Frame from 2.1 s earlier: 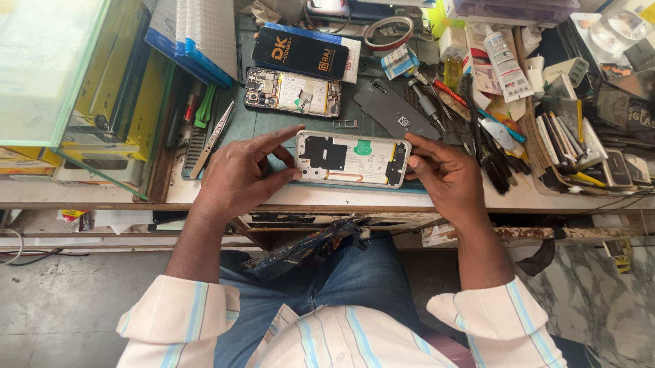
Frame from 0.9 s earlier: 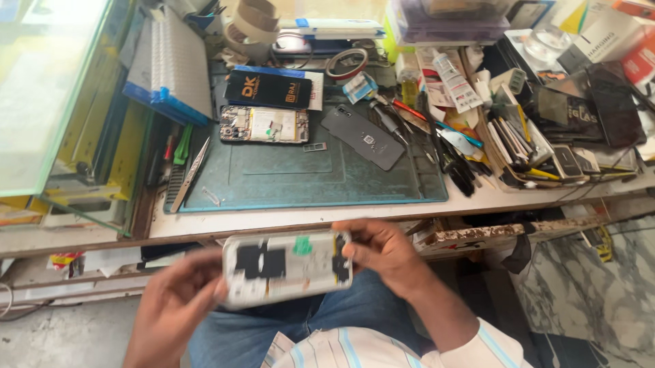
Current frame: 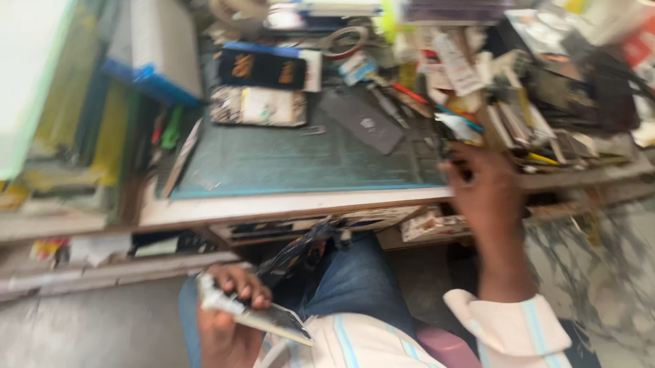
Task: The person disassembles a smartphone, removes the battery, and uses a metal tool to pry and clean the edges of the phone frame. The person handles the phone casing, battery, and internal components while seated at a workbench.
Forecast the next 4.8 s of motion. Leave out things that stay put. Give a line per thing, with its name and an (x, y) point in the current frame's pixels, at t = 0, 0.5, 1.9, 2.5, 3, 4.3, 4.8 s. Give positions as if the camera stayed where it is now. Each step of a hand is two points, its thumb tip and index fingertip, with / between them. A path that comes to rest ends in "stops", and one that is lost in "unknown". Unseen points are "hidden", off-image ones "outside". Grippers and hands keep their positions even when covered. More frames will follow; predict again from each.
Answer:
smartphone body with battery: (256, 313) (289, 296) (312, 264) (289, 274) (310, 288) (295, 291) (275, 293)
white phone frame: (256, 313) (292, 294) (311, 265) (289, 275) (310, 288) (297, 289) (275, 293)
thin metal pry tool: hidden hidden (358, 255) (366, 261) (348, 289) (344, 236) (386, 208)
left hand: (230, 310)/(230, 281) (255, 266)/(275, 257) (277, 298)/(281, 278) (256, 290)/(254, 279) (295, 293)/(291, 273) (300, 275)/(298, 273) (271, 266)/(275, 265)
right hand: (440, 171)/(451, 155) (497, 174)/(497, 175) (344, 257)/(340, 251) (342, 264)/(342, 252) (321, 295)/(325, 279) (343, 247)/(339, 240) (386, 214)/(382, 207)

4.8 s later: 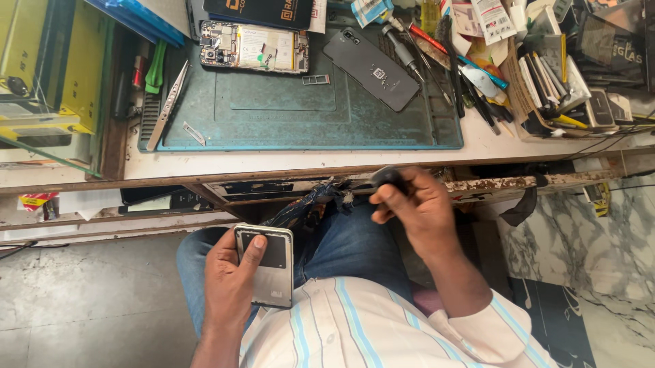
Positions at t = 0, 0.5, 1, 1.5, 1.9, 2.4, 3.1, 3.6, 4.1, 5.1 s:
smartphone body with battery: (266, 266) (284, 272) (298, 270) (298, 273) (307, 276) (313, 275) (319, 270) (324, 275) (327, 280) (327, 281)
white phone frame: (266, 266) (286, 272) (298, 264) (301, 262) (310, 263) (315, 263) (320, 260) (324, 265) (327, 271) (327, 273)
thin metal pry tool: (388, 180) (369, 212) (345, 256) (346, 260) (348, 269) (345, 270) (348, 270) (341, 271) (346, 272) (356, 272)
left hand: (262, 238)/(267, 237) (291, 254)/(288, 245) (317, 270)/(297, 272) (319, 269)/(303, 275) (323, 277)/(305, 272) (327, 277)/(306, 278) (330, 278)/(312, 275) (335, 283)/(319, 280) (338, 291)/(323, 283) (334, 298)/(319, 279)
right hand: (388, 187)/(384, 179) (363, 215)/(367, 206) (323, 263)/(319, 249) (325, 263)/(322, 251) (329, 270)/(328, 261) (331, 266)/(328, 259) (333, 264)/(330, 252) (339, 274)/(332, 263) (342, 278)/(332, 266) (349, 280)/(337, 266)

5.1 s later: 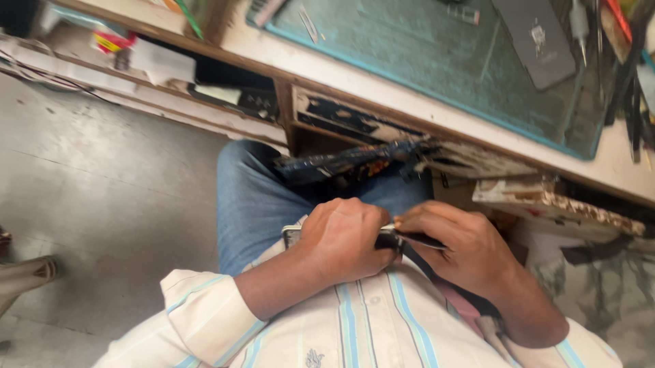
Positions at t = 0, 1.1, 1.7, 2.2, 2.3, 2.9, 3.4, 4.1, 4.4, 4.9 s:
smartphone body with battery: (383, 237) (350, 231) (363, 236) (392, 230) (391, 235) (390, 244) (419, 237) (405, 272) (403, 274) (369, 234)
white phone frame: (385, 230) (348, 222) (363, 236) (392, 226) (394, 231) (390, 242) (419, 237) (405, 272) (403, 274) (369, 232)
thin metal pry tool: (422, 240) (390, 249) (401, 212) (467, 217) (457, 226) (435, 247) (460, 205) (464, 243) (449, 248) (447, 233)
left hand: (387, 257)/(373, 232) (368, 239)/(355, 222) (379, 242)/(380, 202) (425, 226)/(403, 207) (427, 232)/(407, 215) (425, 239)/(419, 222) (437, 234)/(424, 221) (429, 273)/(409, 249) (428, 278)/(415, 243) (346, 217)/(350, 211)
right hand: (409, 246)/(404, 228) (369, 233)/(372, 219) (387, 200)/(384, 184) (441, 205)/(438, 184) (439, 215)/(436, 190) (413, 234)/(412, 207) (452, 210)/(437, 178) (460, 248)/(438, 225) (450, 250)/(426, 232) (422, 238)/(417, 221)

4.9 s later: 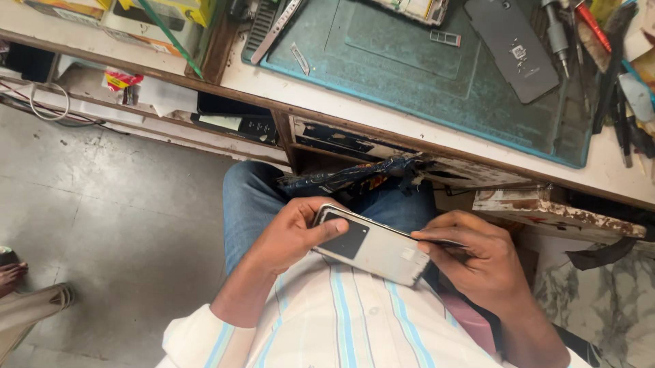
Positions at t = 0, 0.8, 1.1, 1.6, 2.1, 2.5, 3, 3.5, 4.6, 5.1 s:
smartphone body with battery: (370, 245) (368, 246) (367, 247) (359, 244) (359, 244) (362, 248) (372, 257) (385, 251) (376, 233) (351, 201)
white phone frame: (370, 243) (368, 244) (367, 244) (359, 242) (359, 242) (362, 246) (372, 257) (389, 249) (377, 229) (349, 201)
thin metal pry tool: (444, 242) (411, 253) (398, 250) (379, 242) (377, 234) (381, 239) (339, 217) (388, 186) (653, 80) (653, 80)
left hand: (347, 229)/(352, 224) (367, 242)/(367, 230) (374, 245)/(375, 234) (367, 241)/(357, 233) (364, 237)/(355, 231) (369, 241)/(361, 231) (382, 244)/(376, 223) (391, 237)/(385, 217) (358, 238)/(374, 220) (291, 220)/(314, 138)
right hand: (421, 248)/(415, 232) (394, 249)/(391, 233) (382, 240)/(380, 225) (367, 231)/(366, 214) (364, 224)/(366, 210) (370, 227)/(372, 213) (370, 212)/(364, 199) (398, 201)/(398, 186) (436, 267)/(364, 226) (362, 255)/(378, 170)

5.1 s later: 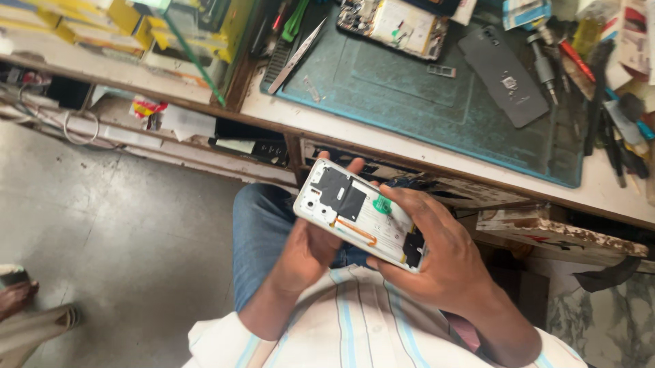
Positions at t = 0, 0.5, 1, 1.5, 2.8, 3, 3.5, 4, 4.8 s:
smartphone body with battery: (362, 215) (343, 215) (343, 214) (341, 218) (350, 224) (349, 223) (354, 229) stops
white phone frame: (360, 215) (346, 214) (347, 213) (343, 217) (335, 237) (328, 238) (334, 244) stops
left hand: (307, 230)/(328, 156) (271, 199)/(336, 161) (268, 200)/(332, 161) (271, 198)/(336, 173) (334, 219)/(320, 182) (321, 219)/(323, 178) (332, 230)/(335, 177) (340, 246)/(351, 181) (336, 238)/(346, 180)
right hand: (373, 267)/(388, 186) (354, 265)/(376, 196) (351, 264)/(380, 191) (369, 247)/(376, 201) (381, 242)/(373, 233) (384, 241)/(377, 230) (366, 226)/(371, 214) (351, 221)/(356, 213) (370, 221)/(374, 213)

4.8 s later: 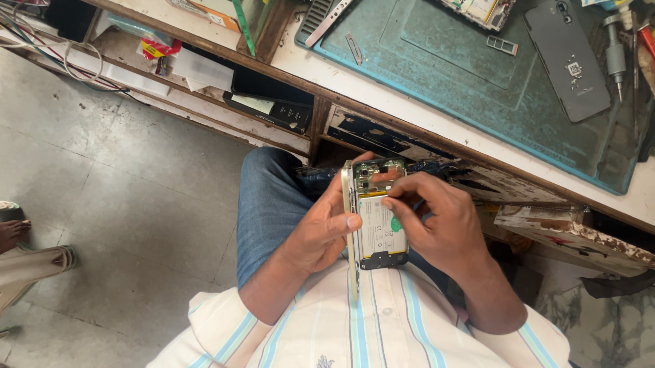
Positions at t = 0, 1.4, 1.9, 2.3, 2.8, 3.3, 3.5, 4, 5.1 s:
smartphone body with battery: (381, 215) (478, 83) (453, 61) (461, 66) stops
white phone frame: (351, 227) (335, 229) (335, 224) (336, 222) (360, 211) (456, 183) (563, 94) (584, 43) (622, 55)
left hand: (355, 218)/(365, 156) (311, 221)/(331, 139) (315, 218)/(332, 137) (315, 215)/(331, 136) (333, 212)/(342, 115) (413, 206)/(391, 91) (383, 199)/(378, 102) (351, 198)/(368, 121) (342, 181)/(371, 141)
right hand: (388, 203)/(394, 195) (478, 103)/(473, 77) (455, 65)/(450, 49) (497, 61)/(480, 45) (471, 132)/(468, 109) (418, 241)/(446, 148) (505, 162)/(575, 85) (538, 80)/(626, 27) (449, 123)/(500, 36)

